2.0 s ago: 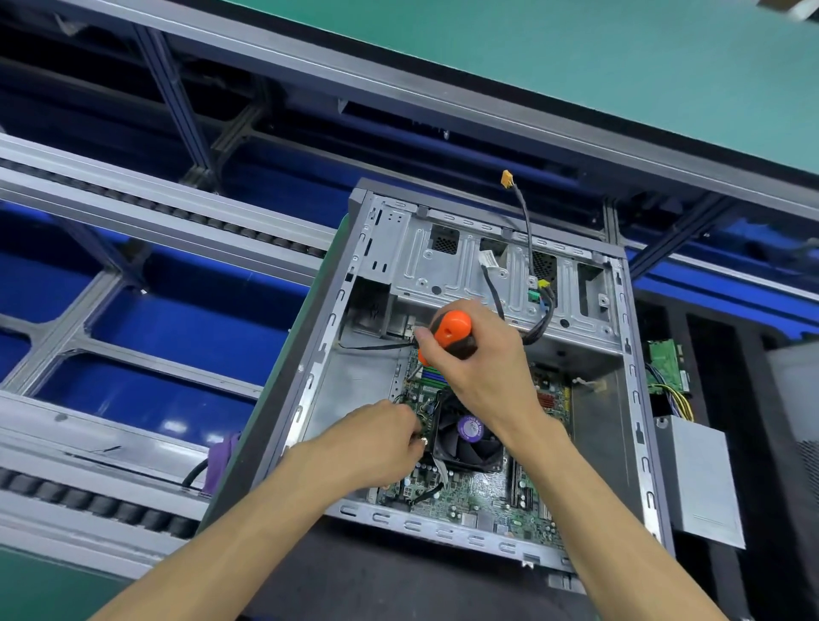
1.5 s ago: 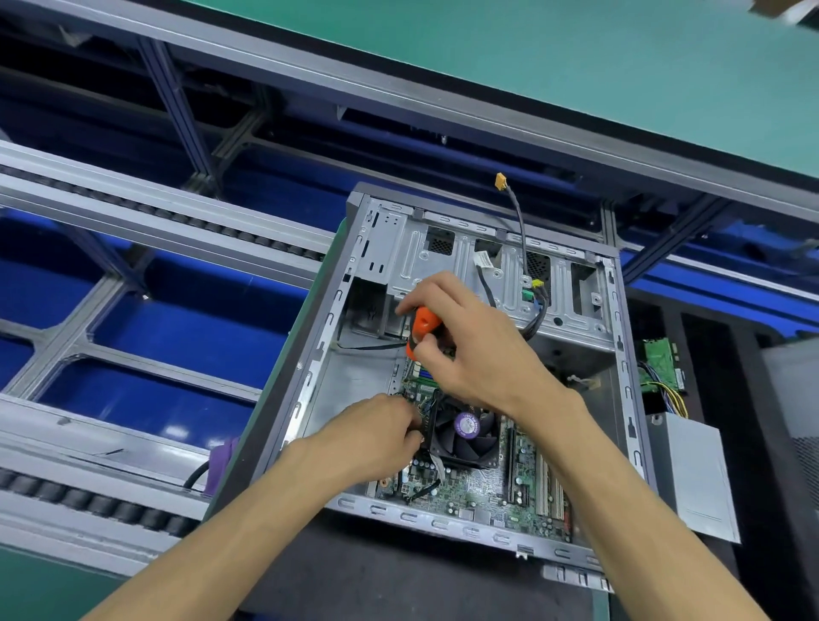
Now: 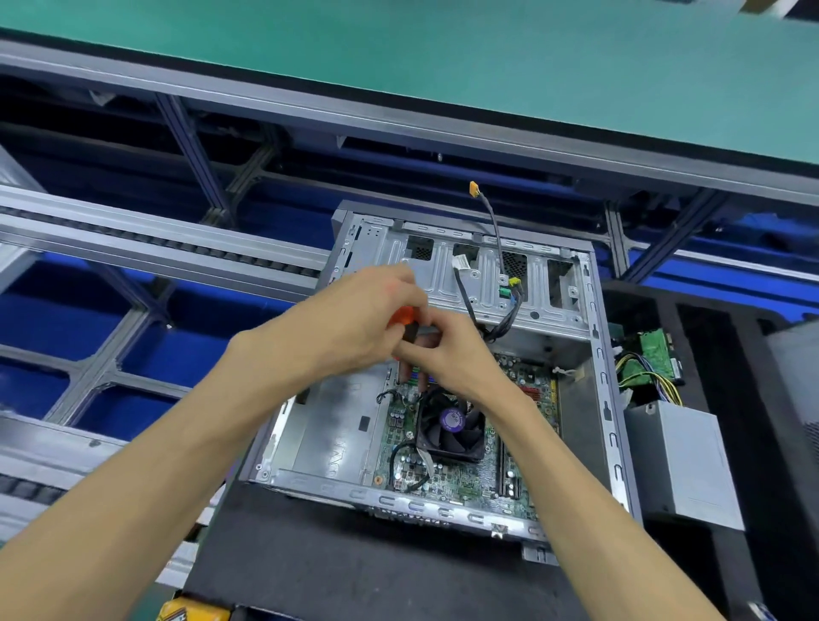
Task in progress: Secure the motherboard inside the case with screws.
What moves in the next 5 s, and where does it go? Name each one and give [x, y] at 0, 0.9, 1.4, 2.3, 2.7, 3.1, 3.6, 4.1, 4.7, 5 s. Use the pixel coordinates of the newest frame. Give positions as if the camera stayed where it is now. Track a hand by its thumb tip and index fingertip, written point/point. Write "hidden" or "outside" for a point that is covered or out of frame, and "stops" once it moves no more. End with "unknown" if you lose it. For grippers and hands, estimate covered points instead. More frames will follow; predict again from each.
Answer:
orange and black screwdriver: [409, 325] [414, 318] [418, 315] [425, 331] [425, 332] [418, 318] [425, 329] [420, 322] [752, 367] outside
left hand: [408, 325]/[427, 313] [423, 327]/[437, 311] [440, 314]/[410, 288] [421, 336]/[430, 320] [421, 332]/[433, 315] [438, 320]/[411, 289] [439, 332]/[434, 297] [440, 322]/[415, 299] [607, 344]/[614, 350] [794, 497]/outside
right hand: [384, 341]/[389, 335] [401, 339]/[403, 329] [392, 339]/[397, 335] [398, 349]/[398, 346] [398, 350]/[398, 346] [396, 347]/[393, 345] [406, 352]/[398, 349] [390, 350]/[394, 350] [747, 334]/[711, 342] outside

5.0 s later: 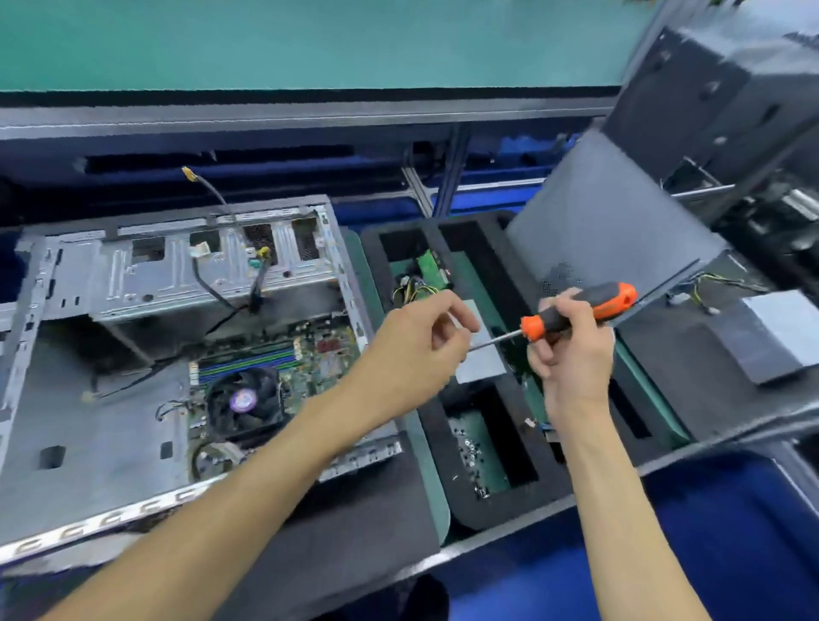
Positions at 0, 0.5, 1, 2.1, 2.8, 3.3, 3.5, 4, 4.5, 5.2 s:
orange and black screwdriver: [561, 318] [572, 394] [590, 397] [526, 317] [314, 277] [270, 285] [277, 281] [328, 245] [303, 286] [309, 299]
small metal screw: hidden hidden hidden [422, 337] [147, 302] [106, 281] [121, 276] [211, 294] hidden hidden
left hand: [461, 332]/[476, 335] [478, 438]/[480, 438] [476, 435]/[480, 432] [418, 343]/[421, 336] [128, 299]/[151, 300] [91, 277]/[103, 274] [106, 273]/[116, 271] [158, 305]/[179, 309] [274, 373]/[279, 361] [267, 373]/[280, 361]
right hand: [553, 301]/[557, 304] [566, 385]/[571, 394] [583, 392]/[584, 402] [533, 303]/[538, 312] [318, 258]/[312, 265] [279, 268]/[271, 282] [283, 264]/[277, 277] [323, 230]/[332, 238] [278, 296]/[304, 285] [283, 316]/[308, 301]

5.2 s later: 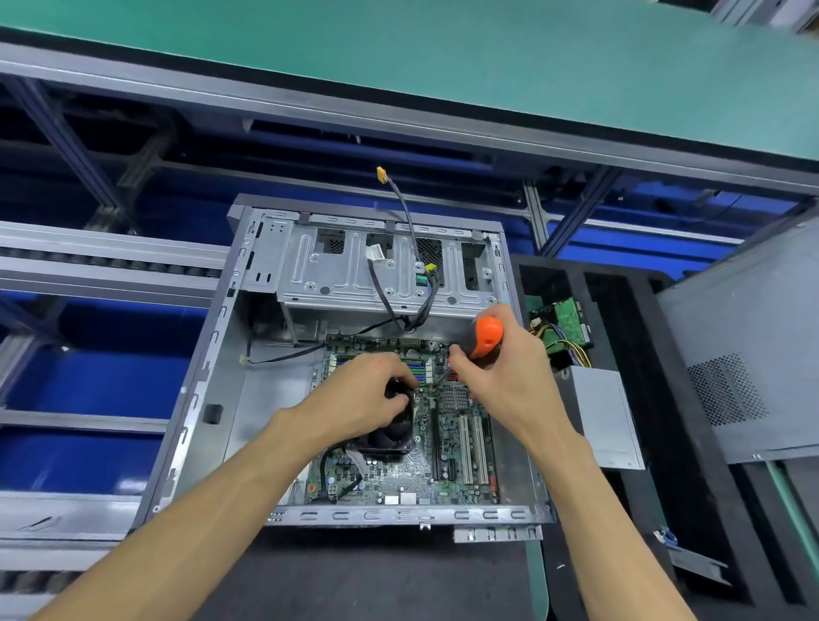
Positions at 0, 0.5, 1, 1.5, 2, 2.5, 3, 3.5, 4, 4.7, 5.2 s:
orange and black screwdriver: [482, 341] [474, 340] [475, 340] [476, 338] [464, 333] [460, 335] [468, 330] [463, 327] [466, 329] [460, 337] [478, 333]
left hand: [406, 392]/[418, 383] [405, 392]/[418, 381] [404, 391]/[416, 382] [405, 393]/[419, 387] [408, 384]/[417, 382] [475, 341]/[475, 325] [482, 337]/[475, 310] [482, 320]/[448, 303] [488, 322]/[456, 299] [441, 331]/[464, 309] [377, 365]/[398, 366]
right hand: [451, 350]/[481, 342] [443, 347]/[474, 341] [443, 348]/[473, 341] [447, 345]/[475, 340] [431, 339]/[470, 336] [433, 359]/[446, 326] [446, 354]/[454, 346] [438, 352]/[462, 342] [440, 351]/[449, 340] [440, 356]/[454, 345] [454, 346]/[470, 350]

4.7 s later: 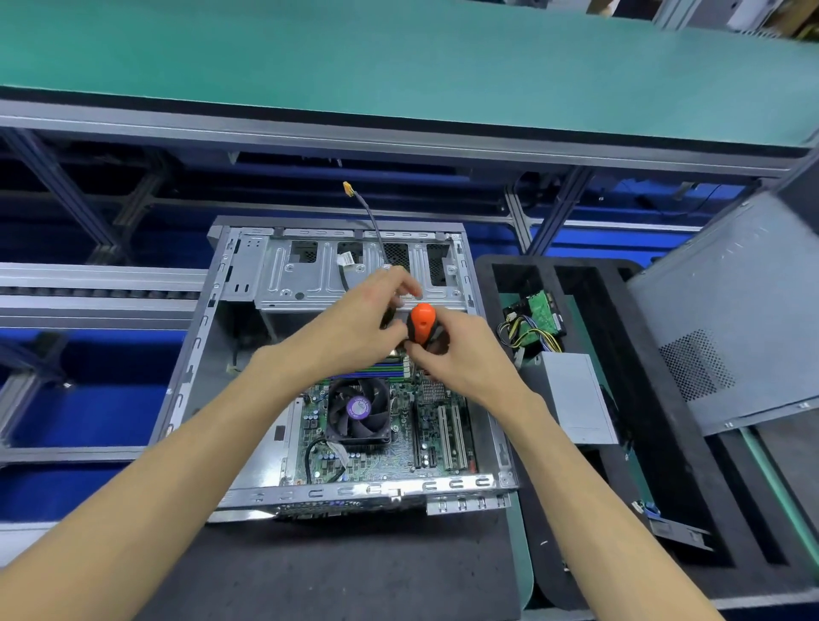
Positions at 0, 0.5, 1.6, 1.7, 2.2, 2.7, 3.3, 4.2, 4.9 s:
orange and black screwdriver: [424, 327] [439, 321] [488, 298] [489, 297] [505, 300] [485, 305] [445, 324] [425, 328] [420, 330]
left hand: [403, 322]/[421, 300] [352, 362]/[371, 360] [375, 348]/[382, 344] [376, 342]/[383, 340] [386, 326]/[392, 325] [400, 388]/[399, 364] [399, 388]/[392, 379] [398, 386]/[393, 379] [440, 329]/[421, 317]
right hand: [407, 346]/[418, 335] [417, 335]/[434, 338] [490, 291]/[479, 292] [492, 290]/[480, 291] [509, 293]/[501, 293] [465, 315]/[474, 318] [425, 337]/[447, 322] [404, 342]/[434, 326] [404, 348]/[424, 329]

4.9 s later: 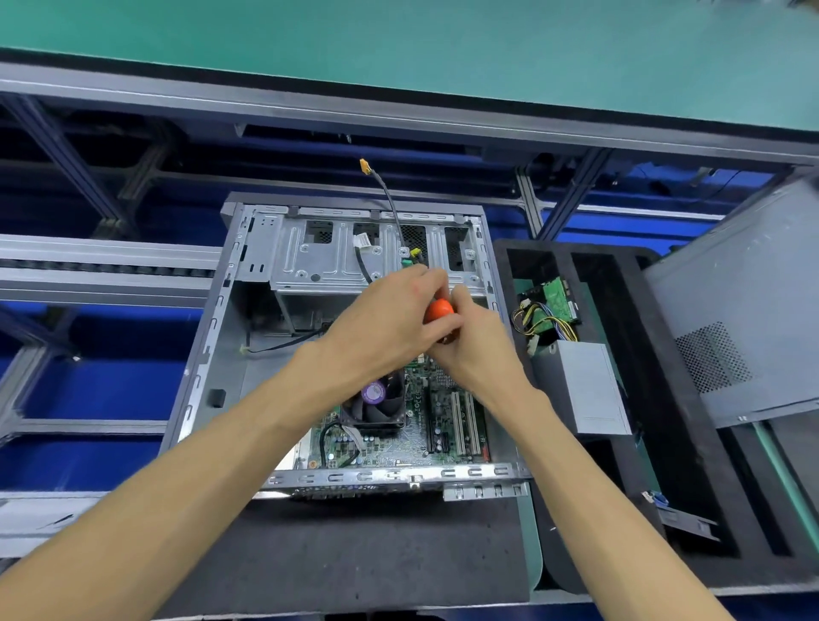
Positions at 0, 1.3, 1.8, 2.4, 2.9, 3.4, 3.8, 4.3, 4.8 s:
left hand: [462, 316]/[442, 303] [459, 300]/[427, 285] [446, 312]/[450, 299] [467, 301]/[428, 283] [452, 308]/[444, 294] [439, 322]/[453, 320] [446, 318]/[460, 311] [475, 303]/[443, 278] [449, 305]/[447, 300]
right hand: [422, 334]/[443, 315] [421, 333]/[435, 323] [422, 333]/[439, 326] [423, 332]/[432, 321] [425, 333]/[434, 328] [428, 336]/[440, 331] [427, 333]/[437, 328] [421, 333]/[427, 329] [423, 334]/[434, 327]

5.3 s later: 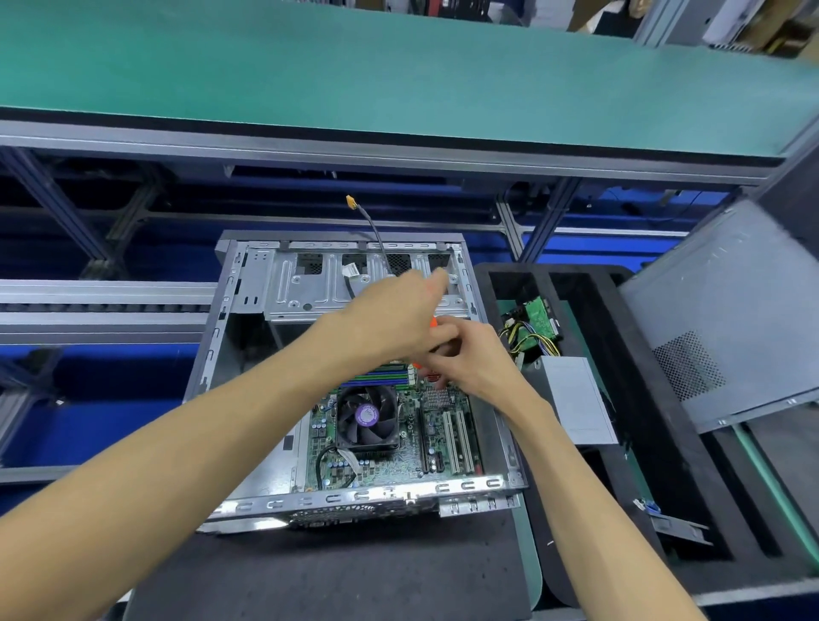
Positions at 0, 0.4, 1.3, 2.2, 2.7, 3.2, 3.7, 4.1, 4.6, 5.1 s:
orange and black screwdriver: [438, 332] [432, 332] [760, 456] [729, 498] [754, 457] [679, 381] [572, 356] [552, 338] [521, 338] [516, 329]
small metal screw: hidden hidden hidden hidden hidden [545, 362] [443, 343] [430, 329] [428, 292] [423, 282]
left hand: [448, 324]/[434, 303] [439, 332]/[430, 315] [640, 457]/[664, 470] [571, 511]/[569, 507] [659, 439]/[657, 439] [542, 367]/[545, 368] [437, 342]/[442, 342] [425, 330]/[430, 333] [423, 292]/[430, 290] [421, 278]/[426, 281]
right hand: [413, 354]/[420, 343] [408, 354]/[418, 351] [788, 422]/[746, 441] [720, 472]/[723, 501] [799, 439]/[756, 445] [730, 366]/[684, 369] [618, 340]/[581, 347] [589, 321]/[557, 329] [547, 330]/[521, 331] [541, 323]/[518, 324]

